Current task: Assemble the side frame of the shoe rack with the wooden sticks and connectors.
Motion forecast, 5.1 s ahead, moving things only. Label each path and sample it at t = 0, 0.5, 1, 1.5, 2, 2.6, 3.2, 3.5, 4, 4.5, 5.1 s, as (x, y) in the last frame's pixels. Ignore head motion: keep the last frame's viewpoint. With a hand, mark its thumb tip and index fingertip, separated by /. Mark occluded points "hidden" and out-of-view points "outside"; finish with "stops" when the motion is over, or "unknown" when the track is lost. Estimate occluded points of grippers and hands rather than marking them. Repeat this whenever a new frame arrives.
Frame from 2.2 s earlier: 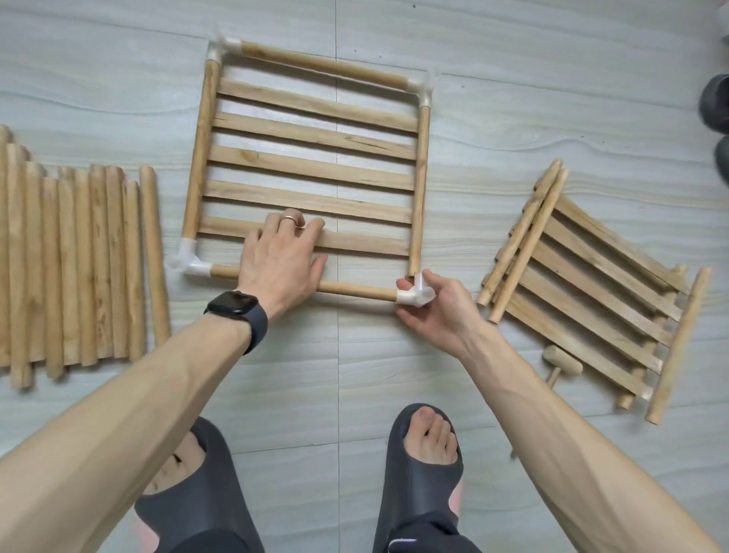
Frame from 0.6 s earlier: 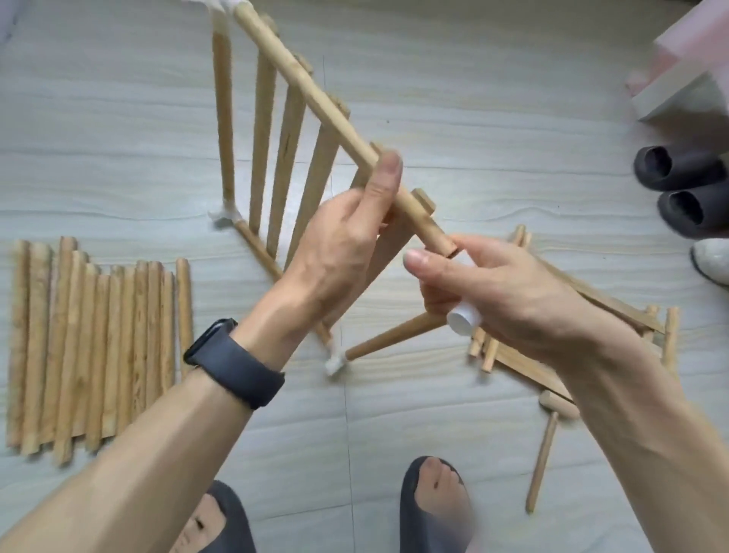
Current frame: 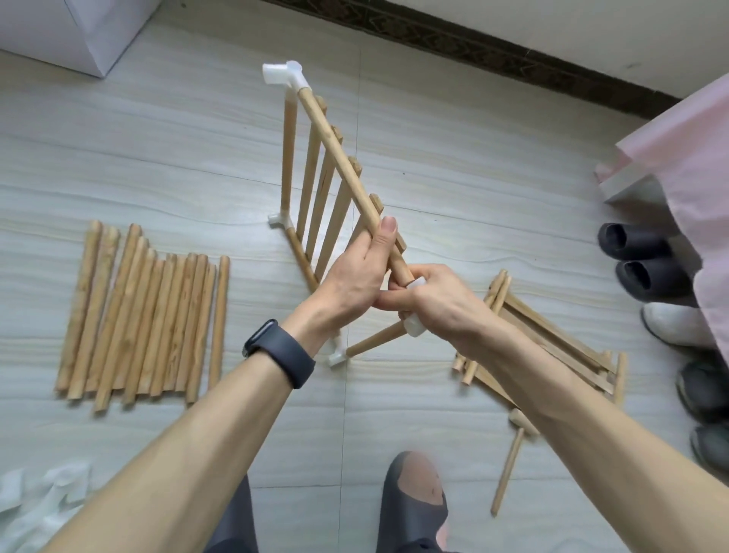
slatted wooden shelf with white corner connectors: (339, 211) (334, 205) (344, 204) (353, 202) (342, 201) (396, 225) (389, 224) (372, 281) (347, 304) (341, 301) (342, 298)
left hand: (394, 216)/(401, 258) (397, 213)/(409, 246) (393, 207)/(405, 243) (411, 217)/(419, 246) (399, 217)/(410, 246) (447, 229)/(454, 258) (435, 248)/(449, 265) (402, 364)/(380, 303) (280, 383)/(287, 340) (263, 372)/(282, 328) (259, 357)/(277, 339)
right hand: (369, 301)/(396, 307) (365, 308)/(398, 296) (358, 295)/(376, 283) (366, 295)/(383, 299) (408, 249)/(382, 275) (472, 277)/(426, 290) (455, 271)/(418, 302) (473, 314)/(462, 320) (440, 344)/(431, 362) (420, 371)/(411, 346) (417, 372)/(408, 347)

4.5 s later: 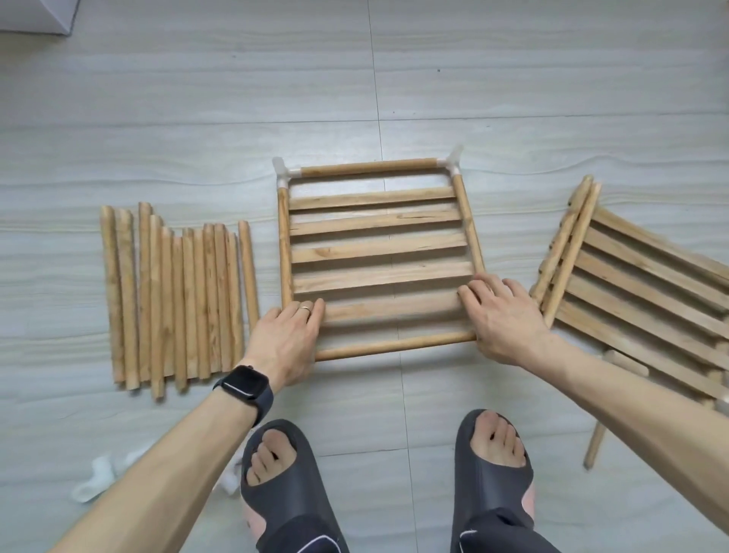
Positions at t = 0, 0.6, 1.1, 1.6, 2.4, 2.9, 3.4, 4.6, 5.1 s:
slatted wooden shelf with white corner connectors: (379, 253) (379, 250) (385, 259) (397, 270) stops
round wooden stick: (236, 301) (236, 301) (236, 301) (236, 301) (236, 301) (236, 301) (249, 287) (332, 379) (331, 357)
left hand: (305, 344)/(317, 293) (298, 329)/(315, 306) (321, 333)/(298, 284) (332, 325)/(312, 281) (337, 331)/(314, 283) (266, 325)/(242, 318) (240, 327)/(231, 331) (310, 368)/(317, 328) (310, 365)/(315, 327)
right hand: (485, 322)/(471, 293) (481, 323)/(468, 295) (472, 344)/(462, 301) (440, 320)/(457, 274) (439, 334)/(451, 281) (356, 347)/(358, 294) (350, 356)/(353, 310) (305, 367)/(325, 377) (300, 345)/(326, 360)

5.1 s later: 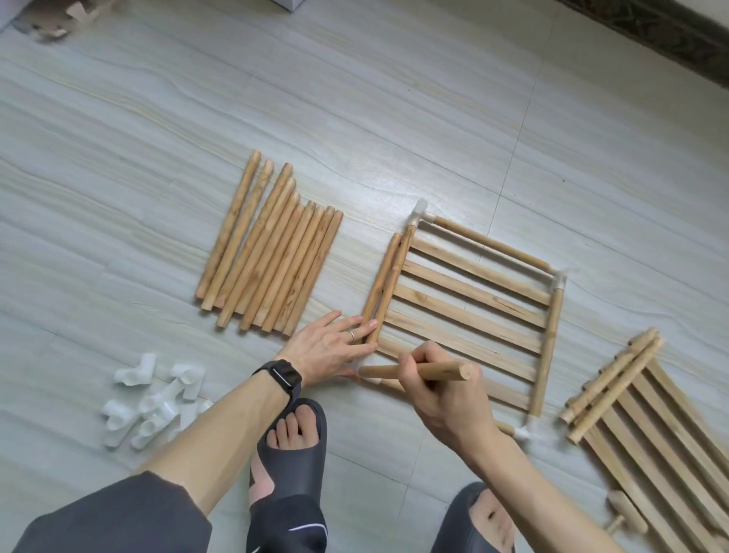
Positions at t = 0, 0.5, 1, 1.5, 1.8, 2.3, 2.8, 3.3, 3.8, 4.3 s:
round wooden stick: (415, 372) (384, 389) (383, 391) (378, 384) (395, 379) stops
round wooden stick: (380, 282) (380, 282) (380, 282) (391, 272) (525, 228) outside outside outside (727, 532) (669, 505)
left hand: (363, 367)/(378, 337) (350, 374)/(366, 351) (354, 329)/(355, 309) (370, 311)/(362, 324) (449, 284)/(432, 286) (703, 415)/(708, 404) outside (492, 407)/(479, 356) (447, 407)/(452, 362) (439, 410)/(451, 362)
right hand: (403, 349)/(418, 372) (368, 372)/(381, 382) (368, 375)/(390, 387) (364, 379)/(384, 384) (393, 393)/(408, 349) outside outside (678, 485)/(667, 482) (659, 482)/(629, 484) (598, 468)/(594, 467)

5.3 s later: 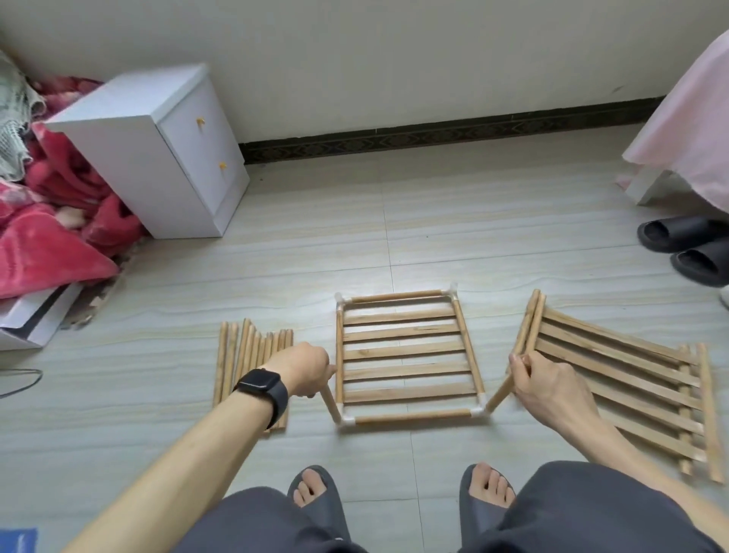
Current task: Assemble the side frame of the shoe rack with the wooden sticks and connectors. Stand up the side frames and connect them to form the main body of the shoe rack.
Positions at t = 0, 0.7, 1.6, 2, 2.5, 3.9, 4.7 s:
slatted wooden shelf with white corner connectors: (404, 355) (413, 332) (403, 345) (386, 360) (394, 343) stops
round wooden stick: (326, 395) (321, 323) (400, 237) (489, 297) (466, 253) (453, 245) (453, 245)
round wooden stick: (507, 385) (469, 386) (301, 315) (352, 250) (330, 252) (320, 259) (320, 259)
round wooden stick: (278, 380) (278, 380) (278, 380) (278, 380) (278, 380) (311, 336) (439, 317)
left hand: (332, 362)/(313, 380) (333, 335)/(319, 312) (297, 304)/(262, 275) (346, 429)/(342, 403) (324, 413)/(345, 392) (293, 370)/(298, 379) (367, 312)/(380, 334)
right hand: (514, 355)/(521, 379) (467, 351)/(475, 381) (406, 439)/(408, 437) (408, 430)/(403, 397) (398, 414)/(404, 376) (366, 373)/(375, 343) (428, 334)/(436, 301)

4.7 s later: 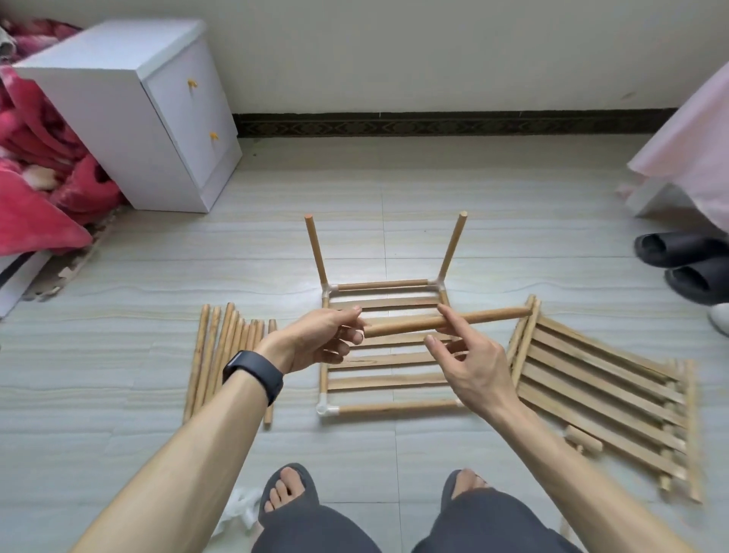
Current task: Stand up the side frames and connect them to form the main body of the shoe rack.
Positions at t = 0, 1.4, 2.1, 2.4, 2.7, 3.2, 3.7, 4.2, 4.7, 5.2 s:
round wooden stick: (439, 320) (514, 379) (506, 388) (505, 386) (502, 376) stops
round wooden stick: (270, 374) (270, 374) (270, 374) (270, 374) (270, 374) (269, 359) (338, 362) (363, 370) (353, 390) (324, 406)
left hand: (364, 310)/(375, 334) (328, 405)/(348, 389) (335, 406)/(348, 387) (325, 407)/(347, 385) (317, 415)/(329, 386) (273, 401)/(262, 401) (308, 388)/(316, 388) (322, 409)/(327, 381) (320, 406)/(327, 380) (315, 404)/(327, 380)
right hand: (428, 339)/(439, 304) (499, 388)/(490, 380) (496, 401)/(483, 394) (495, 402)/(481, 394) (464, 420)/(463, 385) (366, 425)/(356, 388) (333, 387)/(332, 351) (347, 367)/(353, 379) (335, 387)/(343, 396) (303, 399)/(320, 394)

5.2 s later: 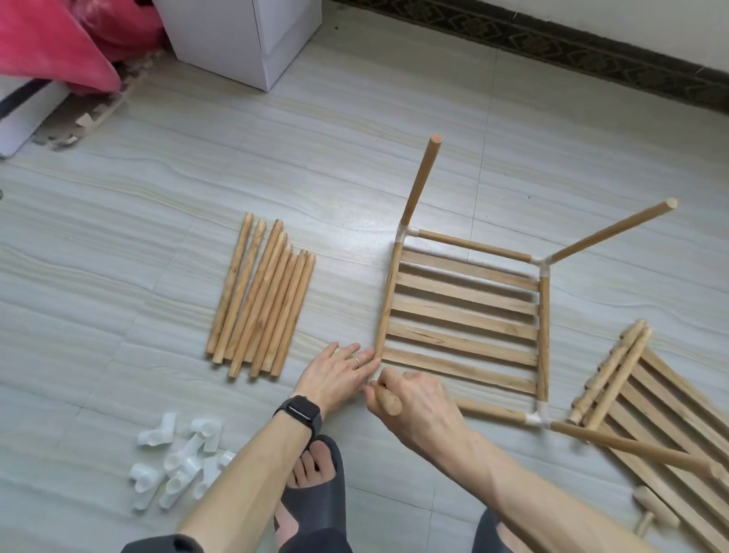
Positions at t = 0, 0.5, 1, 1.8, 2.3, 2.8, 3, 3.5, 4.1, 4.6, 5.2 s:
slatted wooden shelf with white corner connectors: (465, 320) (465, 320) (465, 320) (543, 323) (509, 397) (499, 389) (497, 385) (503, 367) (493, 356) (479, 337) (479, 337)
round wooden stick: (612, 231) (612, 231) (612, 231) outside (667, 311) (656, 301) (655, 298) (695, 300) (696, 298) (659, 274) hidden
round wooden stick: (419, 181) (419, 181) (419, 181) (479, 172) (463, 238) (446, 234) (443, 231) (463, 210) (458, 205) (436, 195) (436, 195)
round wooden stick: (636, 449) (636, 449) (636, 449) (631, 534) (653, 536) (653, 526) (647, 518) (653, 521) (635, 499) (613, 473) hidden
round wooden stick: (384, 396) (371, 374) (392, 372) (382, 394) (375, 442) (391, 453) (404, 453) (401, 429) (397, 410) (391, 400) (372, 389)
left hand: (362, 377)/(380, 351) (477, 287)/(466, 310) (465, 354)/(441, 377) (418, 386)/(410, 385) (399, 405)/(398, 399) (436, 413)/(427, 420) (457, 395)/(446, 405) (435, 371)/(424, 386) (397, 370)/(388, 384) (393, 392)/(385, 382) (182, 433)/(176, 409)
right hand: (365, 385)/(382, 380) (419, 416)/(421, 385) (419, 431)/(421, 381) (634, 447)/(640, 439) (622, 483)/(615, 511) (630, 453)/(639, 500) (630, 456)/(636, 497) (656, 487)/(646, 511) (653, 462)/(656, 479) (616, 402)/(628, 392) (368, 392)/(382, 393)

